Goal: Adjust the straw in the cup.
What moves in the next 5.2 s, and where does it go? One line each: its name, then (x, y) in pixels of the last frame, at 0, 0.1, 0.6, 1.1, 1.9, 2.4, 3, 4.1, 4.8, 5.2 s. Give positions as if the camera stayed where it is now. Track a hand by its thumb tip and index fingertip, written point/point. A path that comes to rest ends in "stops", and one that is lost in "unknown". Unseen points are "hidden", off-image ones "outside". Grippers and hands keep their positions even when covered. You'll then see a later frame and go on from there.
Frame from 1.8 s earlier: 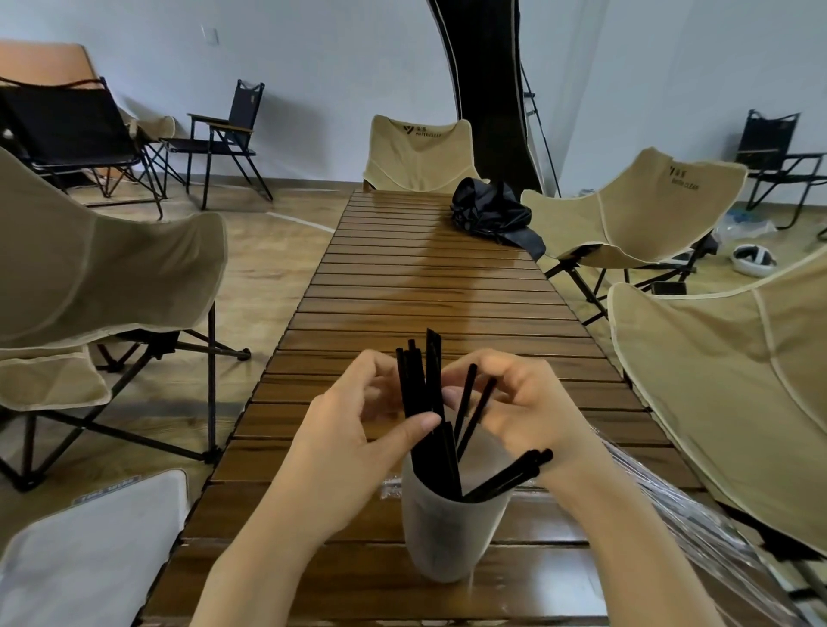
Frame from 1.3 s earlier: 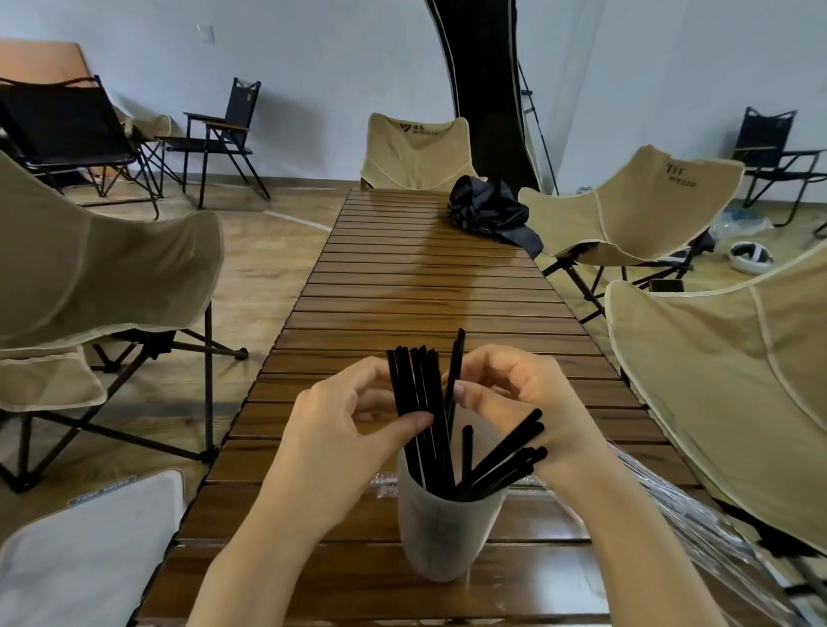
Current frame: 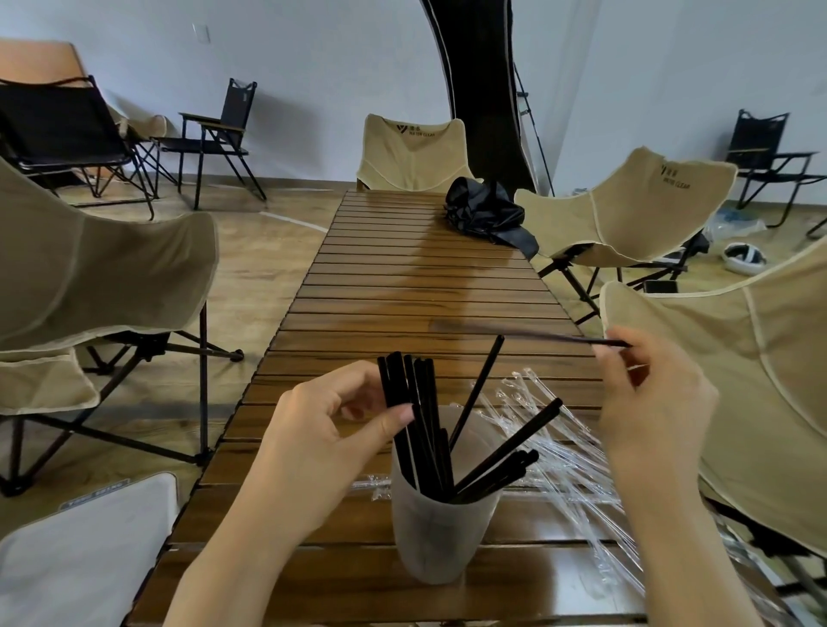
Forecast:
black straw: (543, 336) (607, 326) (505, 324) (465, 413) hidden hidden hidden hidden hidden hidden
black straw: hidden hidden hidden hidden hidden (448, 389) (492, 339) (647, 257) (528, 349) (489, 394)
left hand: (414, 417)/(424, 394) (414, 413)/(421, 387) (412, 412)/(399, 395) (415, 420)/(396, 370) (437, 416)/(435, 385) (432, 415)/(428, 374) (424, 430)/(426, 396) (418, 431)/(422, 402) stops
right hand: (606, 343)/(604, 327) (597, 335)/(586, 352) (448, 415)/(454, 403) (451, 387)/(453, 398) (424, 434)/(419, 419) (431, 412)/(439, 400) (487, 340)/(476, 326) (560, 317)/(548, 316) (523, 319)/(486, 370) (511, 317)/(474, 332)

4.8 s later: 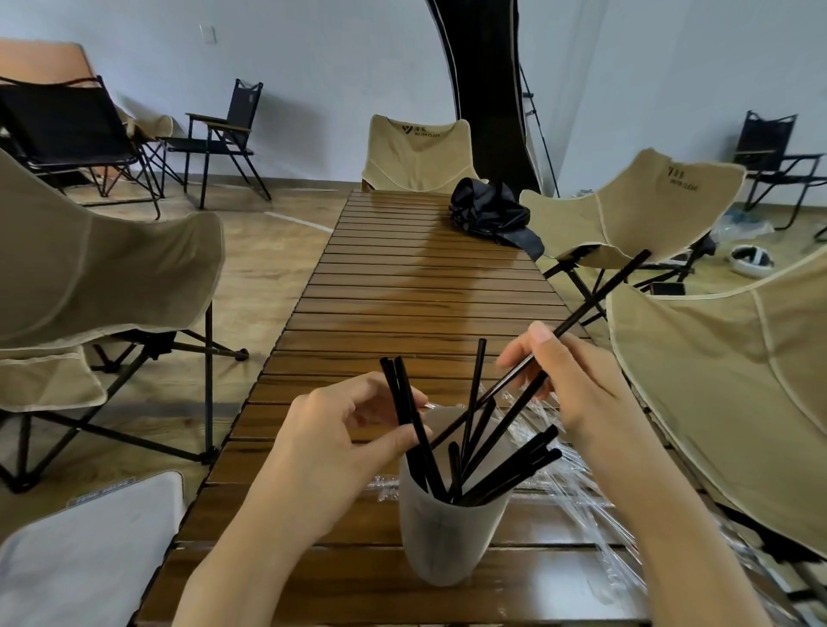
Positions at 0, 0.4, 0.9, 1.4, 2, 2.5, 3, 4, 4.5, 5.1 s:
bunch of black straws: (432, 440) (431, 441) (436, 443) (449, 439) stops
black straw: (540, 350) (501, 396) hidden hidden hidden hidden hidden hidden hidden hidden
black straw: hidden hidden hidden hidden hidden (454, 427) (531, 363) (530, 395) (665, 248) (521, 379)
left hand: (424, 431)/(430, 402) (425, 433)/(429, 402) (426, 435)/(431, 402) (409, 438)/(419, 411) (418, 448)/(425, 421) (426, 447)/(434, 426) (425, 447)/(431, 425) (423, 447)/(429, 424) stops
right hand: (536, 320)/(497, 372) (524, 319)/(486, 333) (456, 432)/(453, 408) (482, 514)/(467, 436) (417, 431)/(445, 387) (419, 402)/(446, 416) (530, 299)/(569, 267) (598, 353)/(603, 310) (547, 328)/(525, 343) (507, 333)/(515, 388)

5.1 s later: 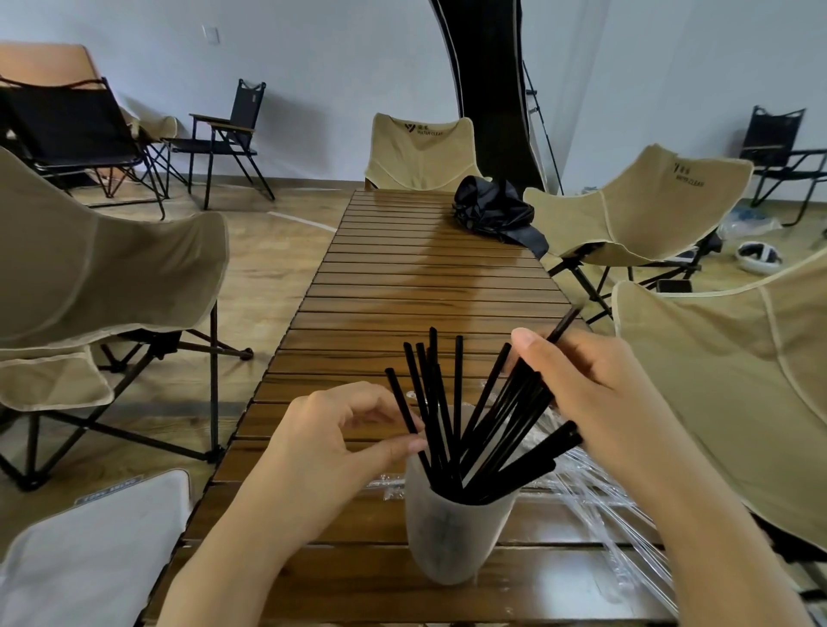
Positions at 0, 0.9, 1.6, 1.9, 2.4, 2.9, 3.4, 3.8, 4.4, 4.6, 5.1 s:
black straw: hidden hidden (476, 405) (488, 390) (508, 372) (564, 361) (541, 381) (557, 382) (549, 374) (526, 341) (587, 252)
left hand: (422, 445)/(432, 425) (472, 443)/(424, 339) (488, 429)/(496, 414) (478, 429)/(486, 400) (474, 437)/(490, 426) (464, 430)/(473, 414) (457, 426)/(468, 401) (457, 429)/(466, 403) (469, 520)/(466, 403) (468, 456)/(464, 405) (442, 430)/(455, 404)
right hand: (512, 331)/(521, 386) (491, 347)/(480, 335) (477, 376)/(474, 369) (500, 337)/(493, 342) (520, 307)/(510, 309) (607, 317)/(621, 243) (567, 359)/(543, 326) (611, 358)/(593, 316) (584, 354)/(575, 315) (583, 336)/(574, 321) (513, 324)/(499, 363)

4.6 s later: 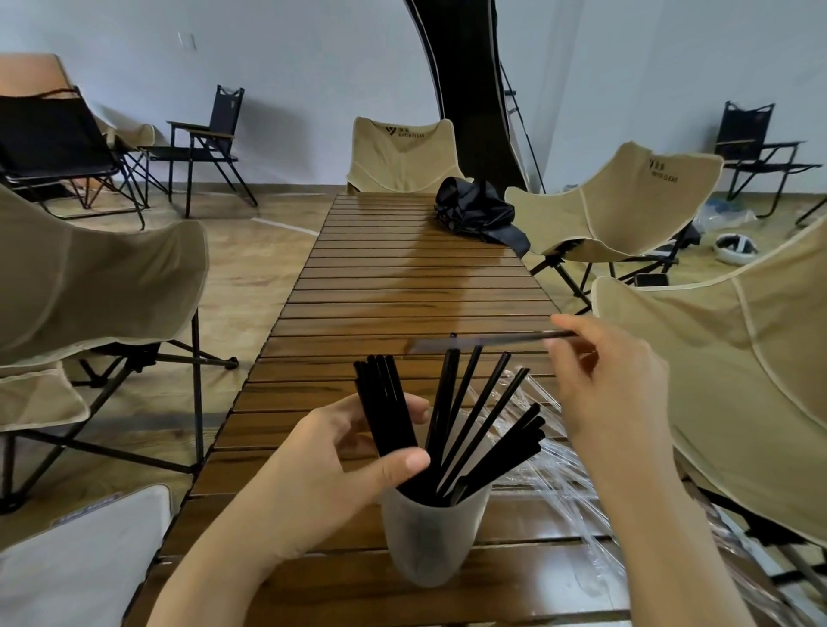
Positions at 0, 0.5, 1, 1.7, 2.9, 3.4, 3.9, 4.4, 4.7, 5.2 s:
bunch of black straws: (424, 432) (417, 431) (417, 432) (419, 437) (431, 441) (441, 439) (441, 439) (455, 429) stops
black straw: (498, 340) (548, 251) (466, 411) hidden hidden hidden hidden hidden hidden hidden
black straw: hidden hidden hidden hidden (410, 421) (441, 381) (462, 348) (507, 348) (495, 345) (457, 345)
left hand: (436, 458)/(434, 407) (411, 433)/(425, 407) (409, 434)/(425, 405) (434, 432)/(455, 413) (445, 435)/(462, 419) (440, 433)/(458, 423) (432, 428)/(447, 423) (420, 425)/(435, 413) (422, 424)/(437, 423) (409, 411)/(392, 359)
right hand: (552, 334)/(543, 319) (479, 324)/(468, 364) (470, 326)/(452, 339) (397, 409)/(382, 351) (404, 395)/(405, 393) (455, 317)/(459, 289) (466, 352)/(426, 335) (551, 318)/(525, 273) (541, 320)/(527, 282) (523, 329)/(516, 297)

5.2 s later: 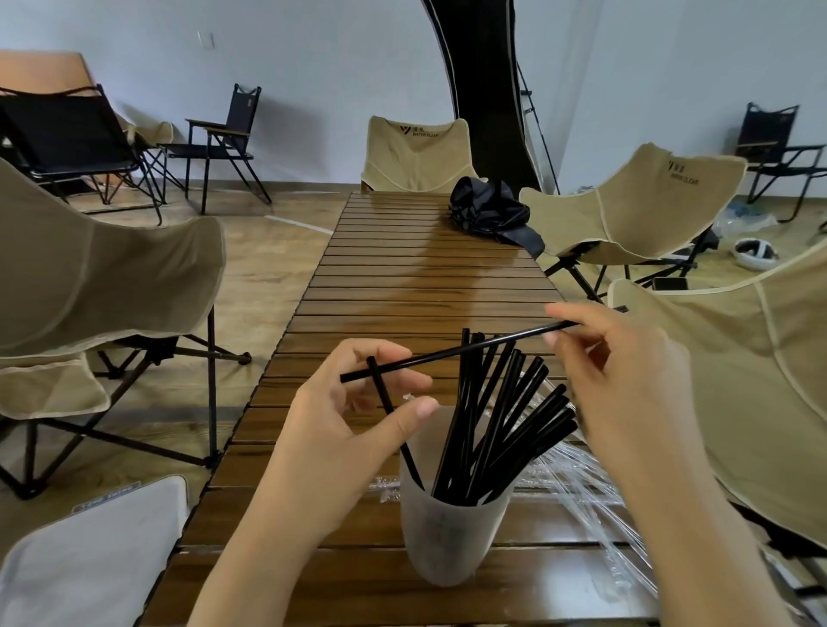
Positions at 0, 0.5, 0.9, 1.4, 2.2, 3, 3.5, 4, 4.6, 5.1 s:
black straw: (478, 345) (663, 250) (665, 207) (490, 335) (609, 247) hidden hidden hidden hidden hidden
black straw: hidden hidden hidden hidden hidden hidden hidden hidden (490, 412) (491, 394)
left hand: (433, 410)/(415, 357) (428, 406)/(434, 382) (427, 402)/(438, 395) (425, 403)/(432, 392) (421, 403)/(431, 394) (432, 423)/(432, 394) (472, 446)/(432, 346) (476, 429)/(466, 378) (487, 429)/(485, 386) (481, 425)/(485, 392)
right hand: (546, 331)/(539, 299) (531, 322)/(534, 359) (524, 304)/(504, 326) (474, 338)/(469, 354) (582, 257)/(563, 271) (498, 340)/(479, 331) (546, 341)/(526, 360) (499, 370)/(489, 339) (508, 363)/(486, 352) (506, 337)/(502, 339)

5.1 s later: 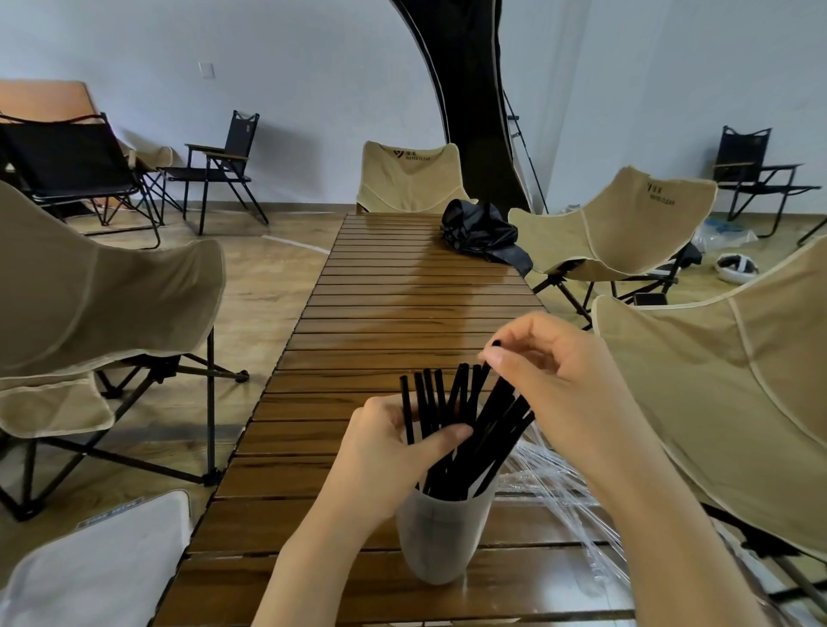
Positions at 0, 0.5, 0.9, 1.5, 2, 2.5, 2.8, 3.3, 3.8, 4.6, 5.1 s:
bunch of black straws: (457, 433) (446, 439) (444, 439) (441, 438) (439, 438) (442, 433) (441, 437) (439, 438) (444, 432) (438, 432) (435, 433)
black straw: (473, 401) (506, 359) (509, 356) (547, 352) (535, 341) (576, 300) (584, 277) hidden hidden hidden hidden
black straw: hidden hidden hidden hidden hidden hidden hidden hidden hidden (484, 392) (496, 364)
left hand: (466, 429)/(470, 400) (456, 429)/(459, 407) (451, 425)/(457, 406) (443, 423)/(451, 412) (444, 425)/(455, 400) (441, 425)/(448, 396) (437, 430)/(439, 390) (429, 428)/(436, 398) (432, 431)/(435, 402) (436, 426)/(443, 397) (419, 423)/(429, 403)
right hand: (485, 351)/(482, 352) (556, 296)/(559, 275) (514, 357)/(478, 343) (539, 360)/(500, 327) (518, 357)/(501, 322) (538, 316)/(517, 308) (544, 296)/(511, 317) (467, 350)/(465, 337) (481, 447)/(479, 337) (504, 337)/(503, 321) (547, 331)/(504, 285)

